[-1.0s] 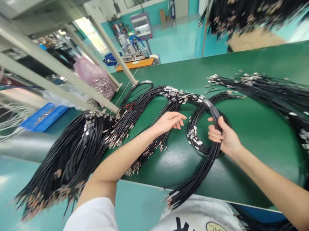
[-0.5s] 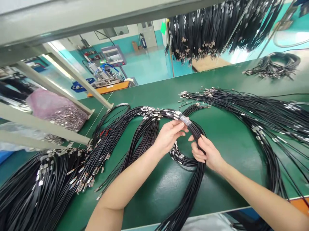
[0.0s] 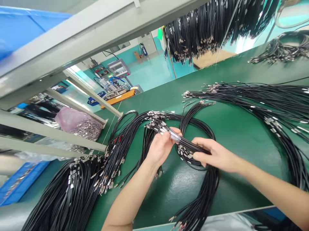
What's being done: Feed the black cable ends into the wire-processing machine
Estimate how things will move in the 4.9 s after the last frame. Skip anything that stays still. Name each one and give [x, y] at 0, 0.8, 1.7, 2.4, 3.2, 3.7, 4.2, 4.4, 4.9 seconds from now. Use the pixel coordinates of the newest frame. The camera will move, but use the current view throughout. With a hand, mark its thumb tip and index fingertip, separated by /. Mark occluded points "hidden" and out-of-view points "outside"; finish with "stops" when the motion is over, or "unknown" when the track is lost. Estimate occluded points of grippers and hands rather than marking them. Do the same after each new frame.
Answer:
bundle of black cables with white labels: [209, 156] [204, 168] [205, 173] [207, 166] [207, 168] [209, 165] [210, 166] [213, 165] [212, 170]
clear plastic wrap strip: [176, 137] [170, 154] [171, 163] [177, 152] [177, 146] [177, 153] [178, 148] [181, 148] [177, 141]
left hand: [169, 131]/[180, 132] [165, 154]/[173, 149] [173, 152]/[170, 158] [178, 160]/[179, 142] [174, 138]/[171, 125] [182, 165]/[178, 140] [156, 151]/[166, 141] [175, 153]/[182, 144] [179, 161]/[178, 162]
right hand: [193, 153]/[189, 153] [189, 164]/[186, 157] [196, 172]/[187, 164] [192, 164]/[191, 159] [192, 167]/[190, 158] [192, 166]/[191, 159] [195, 163]/[194, 156] [195, 161]/[194, 157] [194, 169]/[193, 162]

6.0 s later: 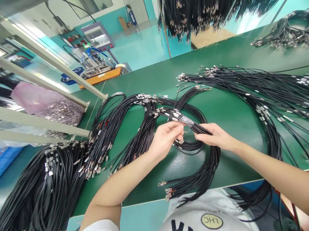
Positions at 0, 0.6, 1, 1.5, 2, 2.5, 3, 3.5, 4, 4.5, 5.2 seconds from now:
bundle of black cables with white labels: [211, 138] [213, 141] [211, 142] [207, 155] [198, 165] [200, 167] [201, 168] [207, 151] [205, 150] [205, 158] [210, 151]
clear plastic wrap strip: [186, 121] [186, 124] [185, 124] [176, 139] [168, 154] [172, 157] [172, 158] [179, 141] [177, 146] [181, 143] [182, 142]
left hand: [185, 127]/[186, 127] [185, 125]/[185, 127] [184, 127]/[180, 127] [174, 138]/[173, 142] [168, 153]/[165, 155] [163, 169]/[172, 159] [168, 153]/[172, 159] [174, 145]/[174, 140] [174, 143]/[170, 145] [178, 130]/[182, 132] [181, 145]/[179, 143]
right hand: [197, 138]/[198, 139] [197, 141]/[198, 142] [196, 141]/[198, 142] [189, 152]/[194, 150] [202, 160]/[190, 157] [204, 163]/[194, 161] [198, 163]/[195, 164] [194, 153]/[197, 151] [193, 153]/[196, 149] [189, 159]/[193, 156] [196, 153]/[197, 150]

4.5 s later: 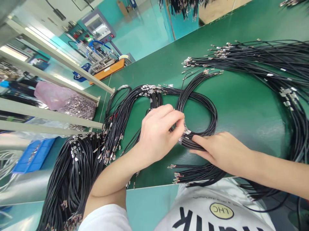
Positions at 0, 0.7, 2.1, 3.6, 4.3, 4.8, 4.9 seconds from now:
bundle of black cables with white labels: [212, 149] [219, 142] [220, 143] hidden hidden hidden hidden
left hand: [181, 119]/[185, 121] [186, 135]/[183, 133] [147, 104]/[144, 82] unknown
right hand: [194, 150]/[198, 147] [202, 143]/[203, 140] [204, 150]/[210, 147] [215, 196]/[212, 185] outside outside outside

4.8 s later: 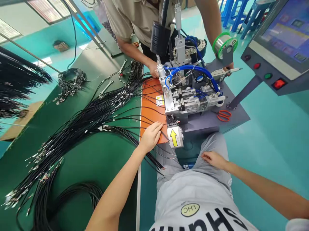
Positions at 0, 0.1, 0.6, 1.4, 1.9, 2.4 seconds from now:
single black cable: [129, 128] [129, 128] [129, 128] [130, 128] [134, 128] [139, 132]
left hand: [160, 133]/[164, 125] [160, 133]/[164, 125] [160, 132]/[164, 123] [157, 127]/[161, 128] [159, 129]/[160, 130] [164, 129]/[164, 127]
right hand: [204, 158]/[202, 160] [206, 154]/[203, 155] [205, 149]/[203, 148] [204, 148]/[203, 147] [196, 135]/[194, 132] [175, 127]/[175, 128]

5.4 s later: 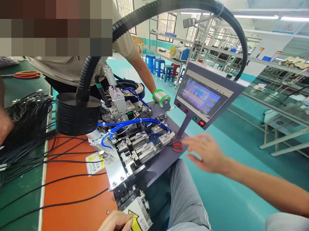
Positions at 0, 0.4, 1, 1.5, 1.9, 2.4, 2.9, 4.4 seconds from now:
right hand: [189, 157]/[188, 155] outside outside outside outside outside outside [136, 199]/[138, 202]

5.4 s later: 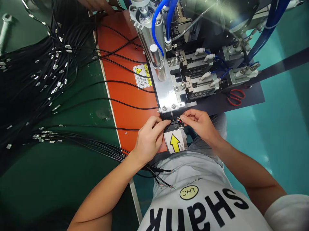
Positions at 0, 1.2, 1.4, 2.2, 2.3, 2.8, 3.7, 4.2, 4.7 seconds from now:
right hand: [180, 118]/[182, 120] [181, 117]/[181, 119] [180, 117]/[181, 119] [180, 115]/[182, 119] [180, 116]/[183, 119] [182, 118]/[182, 120] [183, 119]/[183, 120] [182, 118]/[182, 119] [189, 121]/[182, 117]

